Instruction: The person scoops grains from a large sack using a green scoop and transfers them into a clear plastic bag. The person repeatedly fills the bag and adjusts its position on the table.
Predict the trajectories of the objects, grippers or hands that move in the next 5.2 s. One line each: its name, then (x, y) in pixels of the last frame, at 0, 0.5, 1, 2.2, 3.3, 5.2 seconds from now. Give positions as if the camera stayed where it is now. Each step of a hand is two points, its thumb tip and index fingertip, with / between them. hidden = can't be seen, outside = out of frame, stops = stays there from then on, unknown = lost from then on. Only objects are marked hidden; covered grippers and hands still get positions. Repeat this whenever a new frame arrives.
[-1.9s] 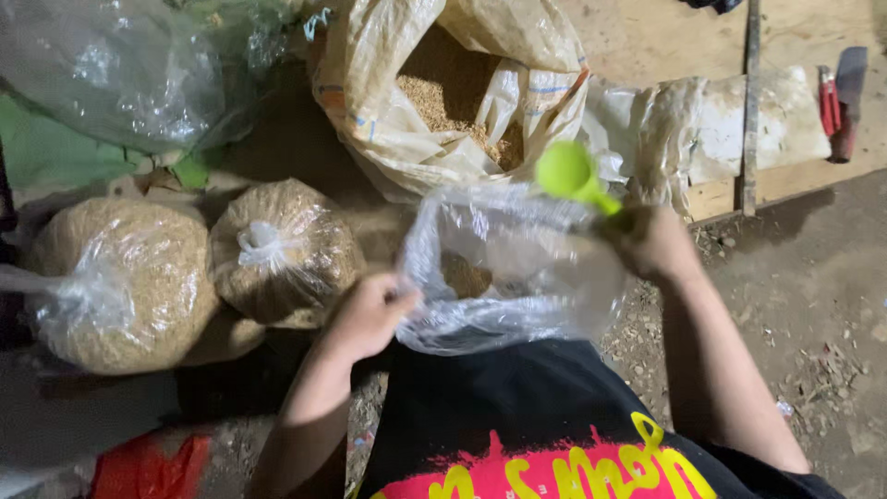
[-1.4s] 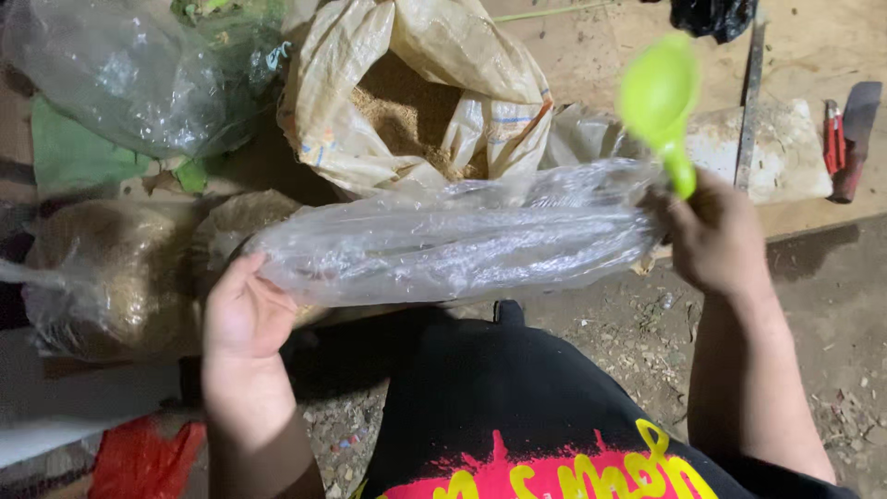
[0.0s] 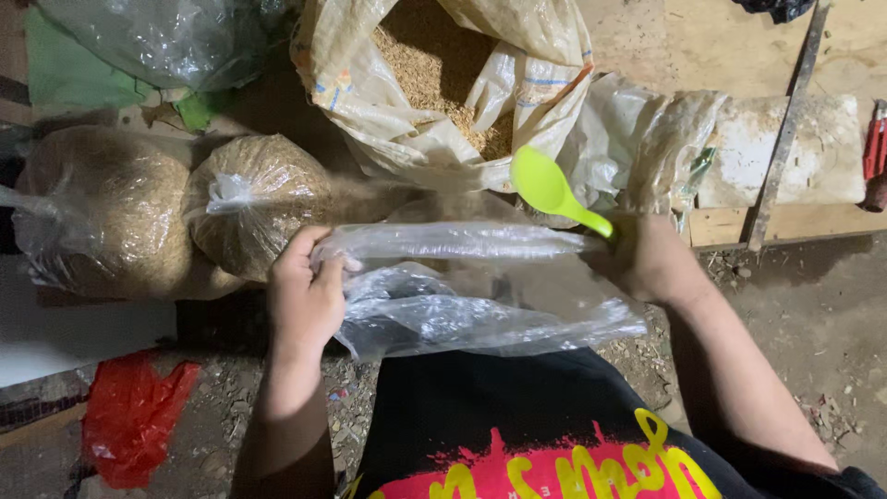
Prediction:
green plastic scoop: (557, 193) (628, 80) (468, 65) (441, 89) stops
open clear plastic bag with a little grain: (478, 288) (472, 234) (461, 258) (455, 227) (474, 247) (469, 170)
left hand: (337, 250)/(345, 237) (319, 235)/(315, 239) (362, 261)/(359, 267) (319, 265)/(329, 149) (361, 310)/(346, 205) (399, 216)/(399, 211)
right hand: (589, 254)/(597, 240) (631, 188)/(658, 174) (506, 92)/(538, 92) (453, 235)/(441, 229) (477, 253)/(470, 217) (659, 155)/(631, 36)

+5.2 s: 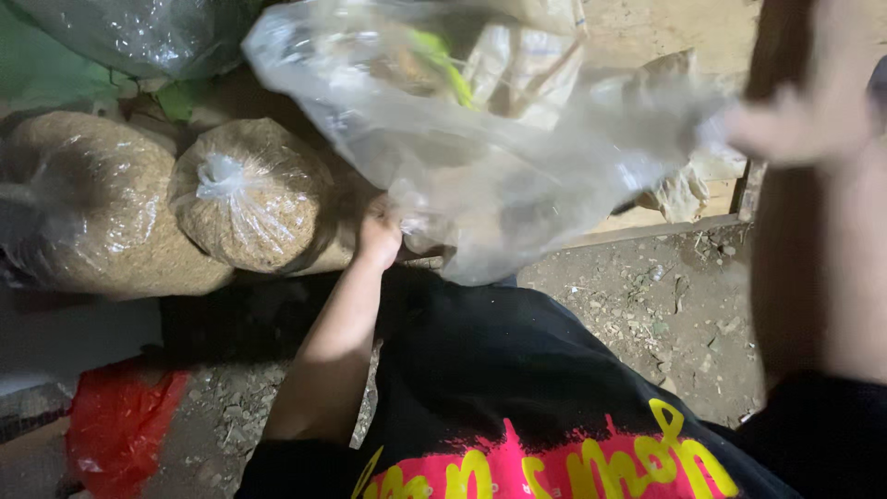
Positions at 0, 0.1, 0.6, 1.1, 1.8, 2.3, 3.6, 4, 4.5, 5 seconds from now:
open clear plastic bag with a little grain: (478, 152) (481, 160) (477, 152) (419, 221) (485, 184) (430, 113) (334, 93) (340, 101) (370, 103) (413, 46)
left hand: (399, 207)/(399, 201) (396, 209)/(394, 199) (388, 196)/(397, 189) (412, 186)/(410, 172) (471, 179)/(473, 155) outside outside outside (258, 2)/outside (453, 237)/(414, 222)
right hand: (707, 116)/outside (797, 149)/(713, 34) (588, 224)/(574, 213) (593, 193)/(593, 189) (606, 133)/(613, 115) (512, 201)/(527, 179) (506, 176)/(513, 172) (488, 163)/(493, 154) (571, 143)/(602, 102) (578, 16)/(549, 24)

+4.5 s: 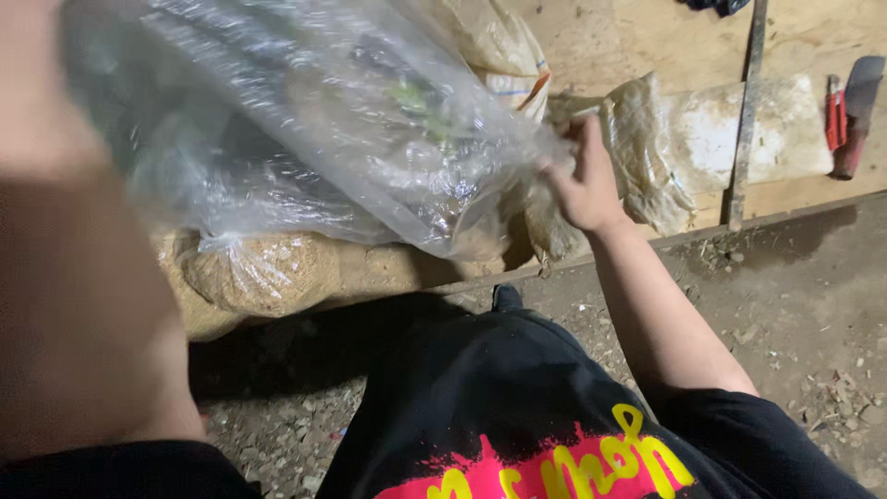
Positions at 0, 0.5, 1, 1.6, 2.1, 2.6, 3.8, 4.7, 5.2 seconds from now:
open clear plastic bag with a little grain: (340, 132) (379, 78) (416, 101) (444, 116) (472, 126) (414, 103) (452, 124) (467, 127) (465, 248)
left hand: (221, 51)/(203, 49) (422, 253)/(386, 240) (458, 205)/(414, 176) (374, 240)/(372, 242) (430, 222)/(438, 202) (400, 187)/(374, 166) (264, 145)/(290, 119) (320, 227)/(348, 187) (441, 263)/(453, 203)
right hand: (540, 160)/(569, 121) (529, 45)/(503, 53) (547, 60)/(520, 53) (593, 65)/(581, 50) (587, 88)/(565, 80) (590, 232)/(621, 132) (585, 205)/(572, 170) (625, 214)/(608, 141) (552, 223)/(565, 147)

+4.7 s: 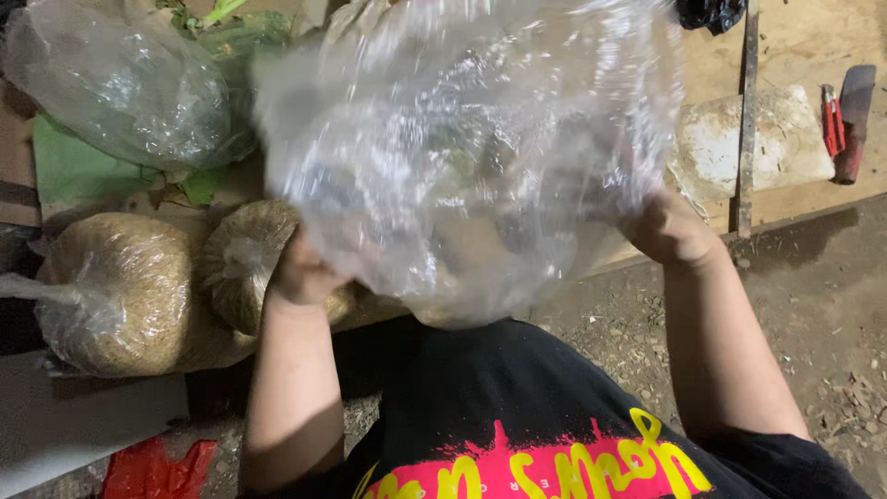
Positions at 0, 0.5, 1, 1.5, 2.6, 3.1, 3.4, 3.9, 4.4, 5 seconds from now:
open clear plastic bag with a little grain: (471, 159) (477, 270) (462, 241) (544, 285) (459, 267) (476, 257) (500, 286) (468, 270) (452, 261) (469, 268)
left hand: (344, 263)/(368, 224) (457, 287)/(462, 228) (402, 219)/(392, 164) (539, 284)/(549, 252) (348, 191)/(342, 164) (332, 211)/(222, 154) (383, 296)/(376, 296) (343, 265)/(354, 254) (319, 234)/(341, 241) (358, 242)/(365, 251)
right hand: (625, 226)/(601, 160) (557, 239)/(560, 168) (524, 285)/(497, 274) (475, 292)/(460, 270) (529, 364)/(500, 305) (586, 169)/(574, 199) (634, 200)/(622, 216) (615, 215)/(607, 209) (571, 210)/(571, 189) (546, 213)/(543, 199)

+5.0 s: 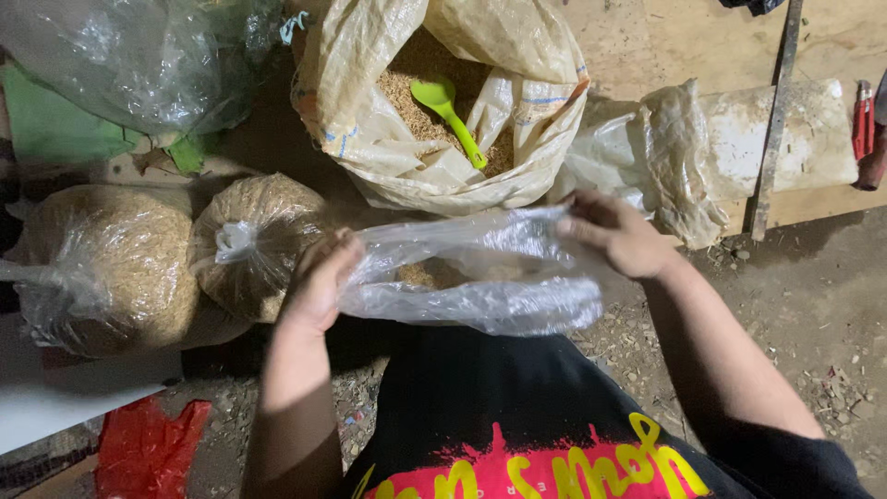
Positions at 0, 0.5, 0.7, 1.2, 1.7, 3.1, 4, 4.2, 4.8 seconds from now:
green plastic scoop: (446, 114) (439, 105) (454, 74) (435, 96) (423, 140) (459, 212) (424, 123) (428, 138) (437, 108)
open clear plastic bag with a little grain: (471, 274) (456, 269) (453, 281) (463, 288) (457, 297) (466, 267) (480, 272) stops
left hand: (355, 238)/(361, 245) (379, 276)/(382, 263) (357, 279)/(364, 264) (394, 273)/(385, 265) (403, 255)/(400, 269) (380, 191)/(383, 197) (387, 221)/(381, 216) (389, 213)/(381, 210) (394, 204)/(393, 204)
right hand: (560, 224)/(557, 206) (457, 134)/(480, 138) (481, 126)/(490, 125) (455, 117)/(461, 129) (450, 181)/(443, 158) (523, 223)/(514, 203) (466, 158)/(451, 141) (433, 144)/(425, 129) (469, 120)/(462, 105)

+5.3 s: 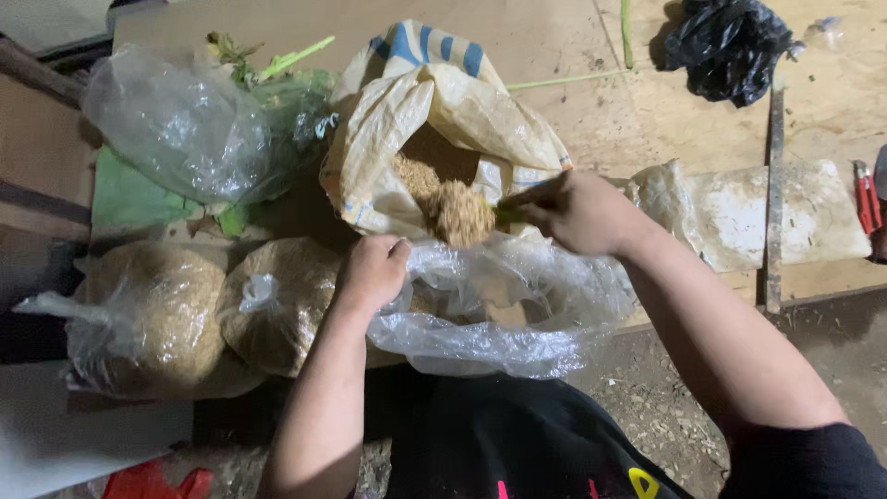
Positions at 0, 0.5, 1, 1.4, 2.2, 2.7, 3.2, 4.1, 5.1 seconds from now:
green plastic scoop: (478, 215) (486, 215) (462, 192) (442, 206) (477, 179) (488, 187) (493, 132) (448, 198) (488, 270)
open clear plastic bag with a little grain: (499, 308) (494, 320) (487, 328) (485, 330) (501, 302) (498, 309) (498, 315) (493, 316) (498, 321)
left hand: (408, 247)/(407, 265) (405, 283)/(401, 292) (404, 283)/(404, 281) (408, 271)/(406, 267) (430, 233)/(423, 251) (420, 244)/(419, 245) (418, 257)/(419, 256) (419, 249)/(421, 249) (422, 250)/(424, 260)
right hand: (526, 215)/(508, 213) (541, 221)/(538, 207) (492, 207)/(485, 202) (457, 215)/(454, 204) (518, 183)/(504, 183) (542, 205)/(528, 193) (505, 135)/(515, 141) (449, 201)/(455, 194) (543, 273)/(535, 259)

